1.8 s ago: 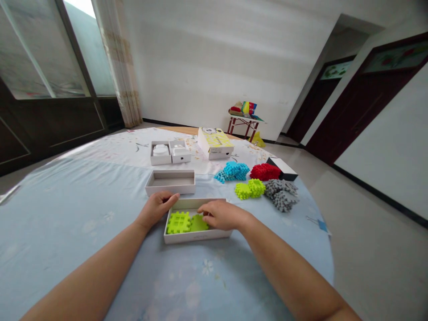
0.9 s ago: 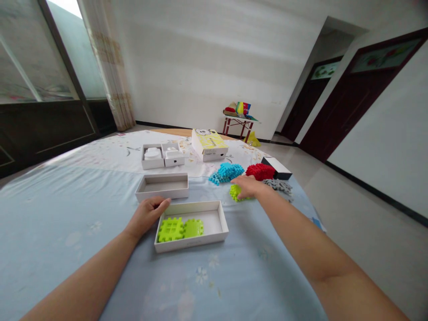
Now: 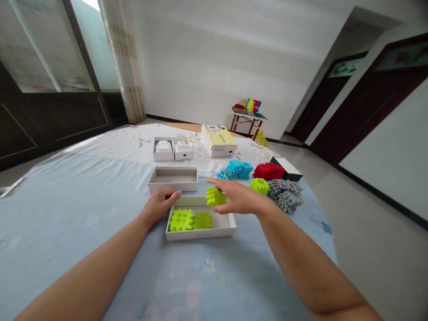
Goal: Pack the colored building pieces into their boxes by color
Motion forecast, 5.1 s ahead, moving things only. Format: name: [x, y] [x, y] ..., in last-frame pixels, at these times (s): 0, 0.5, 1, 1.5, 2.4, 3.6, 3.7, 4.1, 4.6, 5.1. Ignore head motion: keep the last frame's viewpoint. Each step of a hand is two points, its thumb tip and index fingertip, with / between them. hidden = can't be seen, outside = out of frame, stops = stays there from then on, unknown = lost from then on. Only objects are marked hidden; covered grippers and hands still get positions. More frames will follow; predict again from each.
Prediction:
lime green stack with solid top: [215, 197] [205, 218] stops
stack of lime green grid pieces: hidden [244, 192] [244, 192] [244, 192] [243, 190] [237, 192] [236, 191] [235, 188] [233, 194] [233, 198]
right hand: [217, 210]/[207, 181] [204, 226]/[195, 202] [208, 221]/[202, 207] [206, 221]/[206, 215] [242, 192]/[235, 182] [240, 200]/[234, 188] [241, 199]/[233, 188] [238, 197]/[231, 184] [236, 199]/[230, 183] [237, 208]/[228, 191]

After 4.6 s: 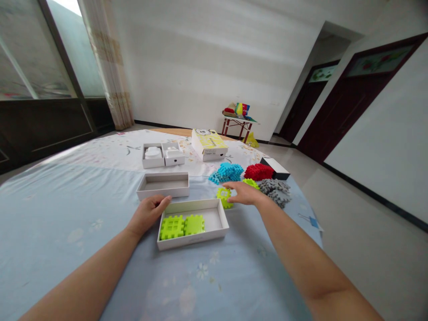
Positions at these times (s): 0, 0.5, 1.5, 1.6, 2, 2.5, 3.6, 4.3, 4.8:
stack of lime green grid pieces: [225, 197] [225, 200] [194, 222] stops
right hand: [228, 202]/[221, 186] [230, 211]/[221, 194] [203, 225]/[195, 204] [204, 222]/[197, 206] [204, 228]/[197, 215] [235, 181]/[236, 171] unknown

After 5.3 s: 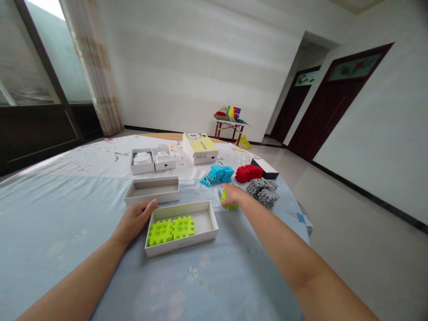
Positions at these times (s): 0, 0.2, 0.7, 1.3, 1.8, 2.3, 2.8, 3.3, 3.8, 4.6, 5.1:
stack of lime green frame pieces: [227, 197] [225, 198] [229, 197] [229, 197] [229, 189] [204, 217] [203, 223] [203, 223] [203, 223] hidden hidden
stack of lime green grid pieces: hidden hidden hidden hidden hidden [229, 198] [229, 198] [229, 198] [228, 199] [204, 218] [203, 221]
right hand: [222, 206]/[222, 188] [219, 206]/[220, 188] [230, 200]/[227, 179] [233, 203]/[225, 185] [229, 199]/[225, 179] [210, 228]/[196, 207] [209, 231]/[196, 205] [229, 197]/[225, 185] [231, 208]/[223, 192] [209, 230]/[196, 206] [229, 205]/[223, 189]

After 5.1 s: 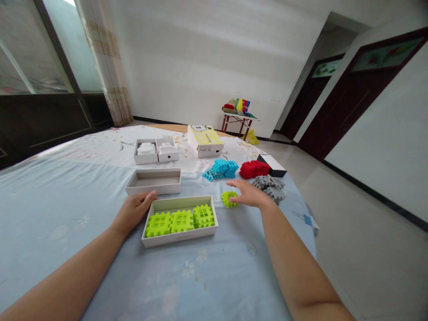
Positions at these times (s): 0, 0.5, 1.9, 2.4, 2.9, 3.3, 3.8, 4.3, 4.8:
lime green grid piece: [229, 198] [230, 196] [204, 217] stops
lime green frame piece: hidden hidden [231, 196] [229, 198] [231, 197] [225, 188] [204, 202] [183, 199] [182, 216]
right hand: [230, 201]/[225, 184] [231, 205]/[225, 188] [204, 208]/[196, 204] [234, 206]/[224, 189] [231, 207]/[226, 189] [224, 201]/[220, 179] [206, 216]/[198, 186] [184, 210]/[176, 182] [195, 196]/[191, 184]

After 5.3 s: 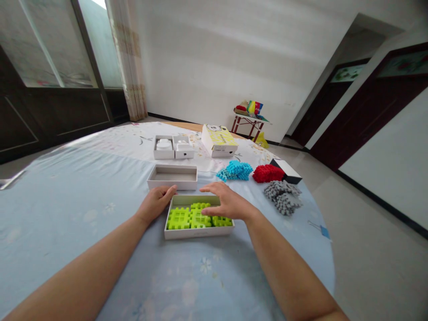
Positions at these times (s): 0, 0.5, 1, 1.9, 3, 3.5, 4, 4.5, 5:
white box base: [199, 218] [199, 218] [199, 218] [199, 218] [199, 218] [199, 218] [199, 218] [199, 218] [205, 227]
white box lid with printed text: [173, 177] [173, 177] [174, 177] [209, 169] [205, 201] [204, 206] [204, 207] [204, 206] [204, 200]
left hand: [177, 188]/[176, 201] [150, 175]/[150, 169] [160, 184]/[160, 177] [185, 182]/[179, 162] [174, 209]/[185, 175] [169, 220]/[187, 181] [172, 222]/[189, 183] [172, 227]/[188, 185] [176, 221]/[189, 181]
right hand: [204, 214]/[200, 191] [220, 211]/[216, 188] [226, 218]/[220, 188] [232, 185]/[231, 172] [233, 213]/[229, 186] [233, 226]/[227, 191] [233, 227]/[226, 191] [233, 227]/[227, 189] [231, 217]/[227, 187]

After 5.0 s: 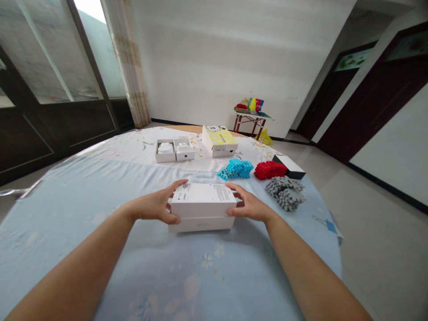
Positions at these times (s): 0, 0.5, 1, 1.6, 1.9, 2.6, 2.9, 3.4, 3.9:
white box base: [201, 224] [199, 220] [200, 227] [198, 227] [199, 228] [200, 227] [201, 226] [233, 173] [257, 142]
white box lid with printed text: [203, 199] [202, 195] [203, 202] [203, 202] [203, 203] [203, 204] [200, 204] [234, 157] [262, 132]
left hand: [176, 220]/[188, 181] [178, 213]/[187, 180] [179, 223]/[188, 186] [179, 226]/[188, 186] [175, 224]/[186, 183] [180, 206]/[189, 188] [173, 184]/[181, 177] [166, 178]/[171, 181] [170, 181]/[175, 186]
right hand: [230, 215]/[226, 185] [227, 208]/[225, 183] [231, 222]/[226, 184] [232, 223]/[227, 184] [233, 227]/[230, 181] [233, 230]/[226, 184] [231, 228]/[222, 186] [256, 180]/[254, 152] [261, 143]/[277, 136]

